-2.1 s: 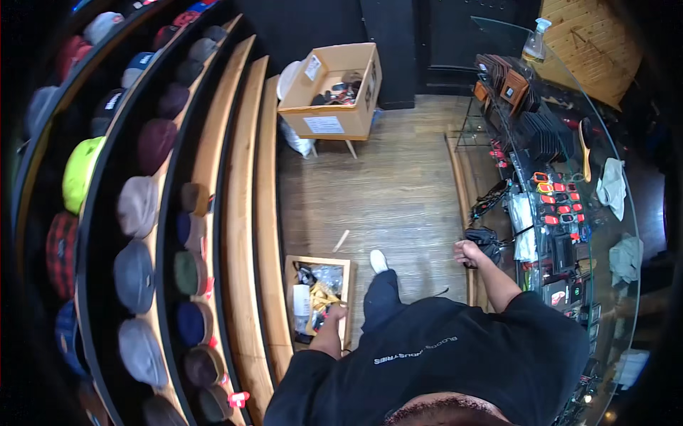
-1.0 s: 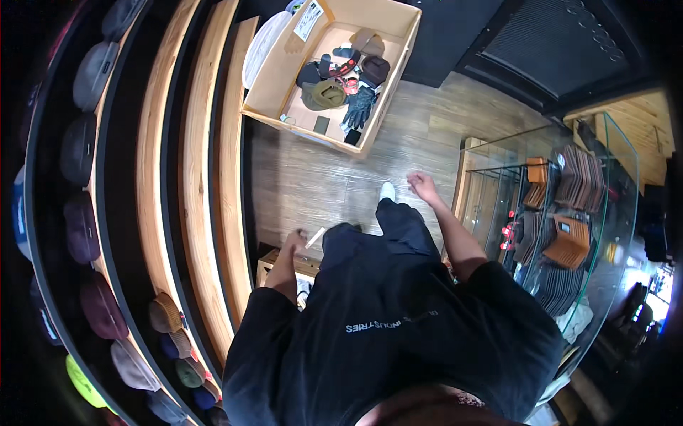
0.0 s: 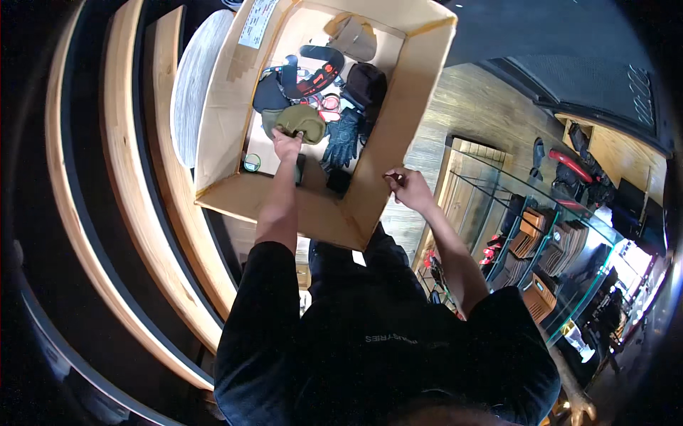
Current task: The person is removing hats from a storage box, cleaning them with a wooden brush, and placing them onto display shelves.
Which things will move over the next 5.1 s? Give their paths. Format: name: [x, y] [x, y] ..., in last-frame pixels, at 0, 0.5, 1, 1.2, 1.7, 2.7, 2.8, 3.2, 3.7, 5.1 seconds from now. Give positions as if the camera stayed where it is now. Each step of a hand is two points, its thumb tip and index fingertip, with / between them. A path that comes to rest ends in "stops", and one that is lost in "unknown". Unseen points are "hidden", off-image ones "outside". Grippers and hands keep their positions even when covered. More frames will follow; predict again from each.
brown ribbed knit beanie: [355, 40] [355, 40] [355, 40] [350, 38] [365, 46] [355, 197] [354, 196] [310, 192] [318, 204] [450, 418]
olive green cap: [302, 122] [315, 136] stops
left hand: [302, 133]/[280, 128] [324, 165]/[323, 154] [306, 171]/[301, 164] [312, 180]/[310, 172] [331, 138]/[322, 133] [330, 209]/[331, 191] [341, 202]/[337, 183] [316, 196]/[303, 189] [319, 207]/[310, 204] outside/[456, 422]
right hand: [389, 181]/[388, 180] [361, 122]/[364, 116] [360, 47]/[369, 37] [353, 41]/[366, 23] [372, 40]/[355, 31] [360, 182]/[332, 170] [354, 182]/[326, 174] [305, 89]/[294, 87] [285, 107]/[281, 89] [436, 405]/[467, 396]

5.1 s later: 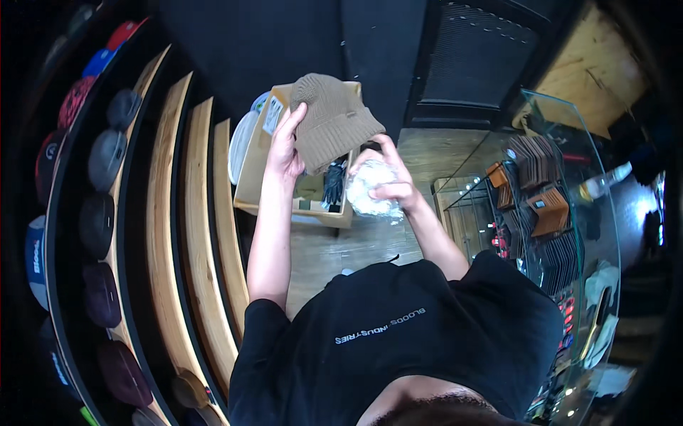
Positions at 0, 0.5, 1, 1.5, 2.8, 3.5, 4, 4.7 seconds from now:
brown ribbed knit beanie: [331, 119] [425, 155] [300, 323] [289, 422] [284, 392] [268, 420] outside outside
crumpled clear plastic stuffing: [374, 190] [472, 237] [352, 306] [332, 393] hidden hidden hidden hidden
left hand: [300, 107]/[312, 95] [399, 144]/[408, 116] [312, 336]/[294, 326] [302, 413]/outside outside outside outside outside
right hand: [377, 196]/[364, 135] [491, 238]/[461, 199] [352, 305]/[324, 292] [333, 400]/[304, 387] [285, 396]/[260, 378] [289, 417]/[259, 410] outside [278, 409]/[248, 393]

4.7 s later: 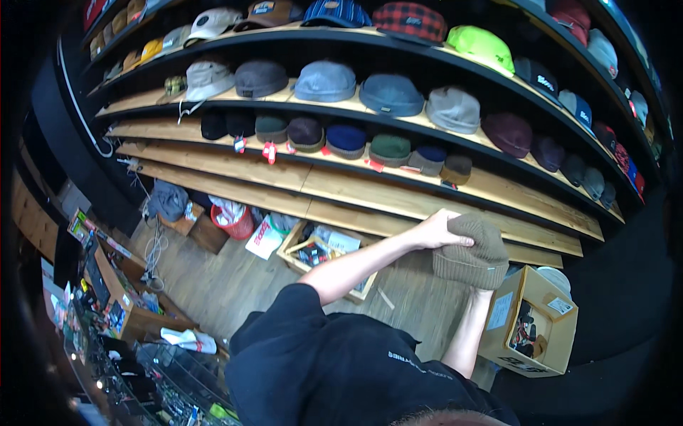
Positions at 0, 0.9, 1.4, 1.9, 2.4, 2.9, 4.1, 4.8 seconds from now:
brown ribbed knit beanie: [472, 251] [440, 257] [437, 322] [471, 329] [507, 348] [545, 389] hidden hidden
left hand: [472, 245]/[476, 231] [443, 249]/[436, 234] [444, 317]/[452, 302] [478, 327]/[480, 308] [515, 349]/[518, 338] [554, 388]/[560, 382] outside unknown
right hand: [482, 257]/[490, 240] [441, 306]/[439, 301] [450, 323]/[459, 316] [483, 325]/[485, 318] [523, 344]/[523, 342] [556, 395]/[558, 395] unknown

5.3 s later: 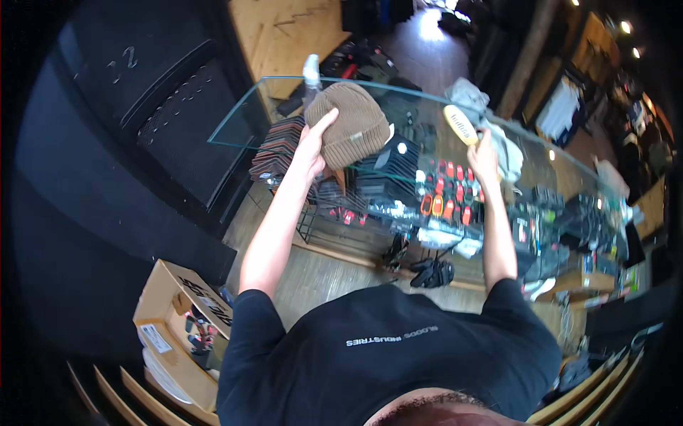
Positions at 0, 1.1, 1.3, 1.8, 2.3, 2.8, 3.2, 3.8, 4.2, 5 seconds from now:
brown ribbed knit beanie: [348, 124] [207, 167] [234, 161] [351, 157] [455, 218] [441, 207] [385, 217] [269, 202] [265, 191] [392, 215]
wooden brush with black bristles: [462, 127] [207, 192] [270, 126] [418, 155] [521, 191] [506, 201] [478, 188] [367, 183] [319, 260] [511, 195]
left hand: [334, 112]/[336, 104] [197, 175]/[204, 166] [212, 163]/[229, 150] [322, 147]/[350, 138] [427, 224]/[449, 191] [425, 210]/[439, 184] [343, 226]/[369, 198] [250, 209]/[247, 189] [249, 195]/[258, 180] [359, 233]/[379, 184]
right hand: [472, 137]/[479, 125] [238, 184]/[233, 159] [294, 137]/[301, 116] [432, 174]/[440, 152] [520, 192]/[514, 174] [498, 203]/[495, 183] [479, 196]/[454, 174] [383, 188]/[374, 169] [342, 245]/[337, 216] [479, 218]/[454, 176]

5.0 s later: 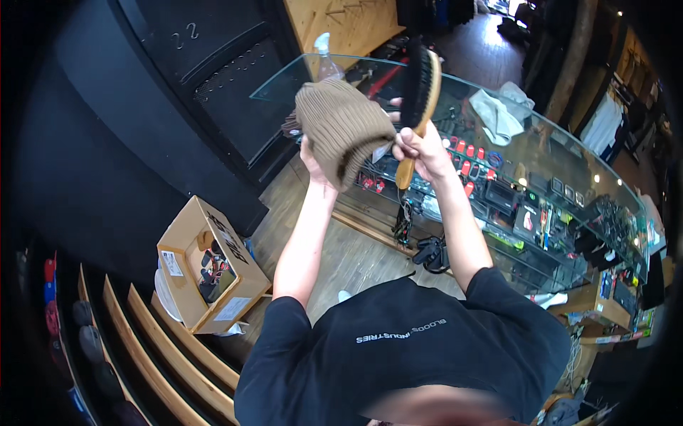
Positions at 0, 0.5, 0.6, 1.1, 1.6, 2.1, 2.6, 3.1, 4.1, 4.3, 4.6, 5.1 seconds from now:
brown ribbed knit beanie: [341, 130] [423, 151] [415, 158] [364, 134] [343, 119] [345, 114] [394, 127] [449, 147] [345, 144] [286, 141] [236, 140] [221, 171]
wooden brush with black bristles: [422, 101] [388, 102] [364, 131] [400, 114] [387, 109] [356, 171] [466, 123] [488, 179] [541, 143] [536, 148] [544, 168] [544, 168]
left hand: [306, 131]/[338, 110] [368, 125]/[399, 128] [367, 127]/[399, 125] [350, 137]/[371, 128] [331, 120]/[348, 108] [327, 111]/[352, 104] [372, 117]/[396, 110] [437, 142]/[453, 133] [338, 150]/[330, 133] [300, 150]/[264, 142] [256, 149]/[217, 142] [195, 180]/[184, 170]
right hand: [401, 127]/[396, 104] [413, 148]/[405, 110] [394, 165]/[388, 127] [414, 135]/[419, 99] [390, 139]/[399, 101] [369, 185]/[368, 149] [454, 150]/[479, 124] [491, 205]/[520, 179] [552, 157]/[552, 147] [541, 154]/[540, 150] [405, 139]/[420, 105] [216, 163]/[215, 149]

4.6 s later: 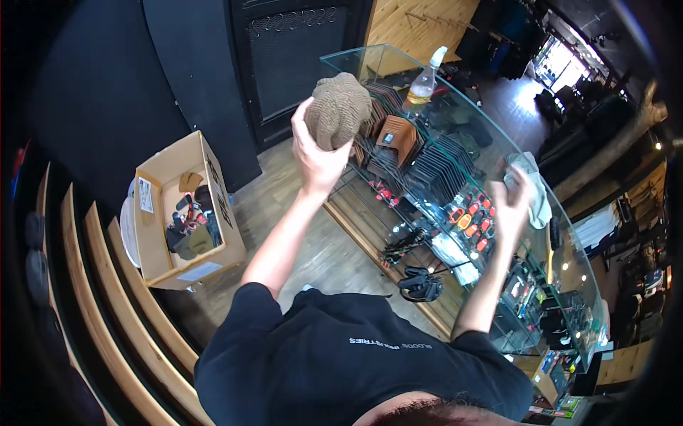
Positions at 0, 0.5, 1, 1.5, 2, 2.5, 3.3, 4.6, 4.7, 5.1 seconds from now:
brown ribbed knit beanie: [337, 111] [281, 130] [200, 139] [195, 165] [180, 276] [270, 421] outside [179, 366] [175, 366] [181, 372]
left hand: [353, 133]/[315, 100] [250, 128]/[233, 107] [198, 124]/[186, 130] [194, 151]/[174, 153] [166, 261]/[160, 276] [252, 417]/outside outside [177, 364]/[166, 387] [178, 363]/[164, 390] [186, 367]/[172, 386]
right hand: [491, 199]/[513, 175] [283, 119]/[283, 100] [203, 123]/[192, 104] [188, 157]/[183, 156] [154, 267]/[155, 269] [273, 415]/outside outside [179, 358]/[161, 370] [176, 358]/[158, 370] [182, 365]/[169, 376]

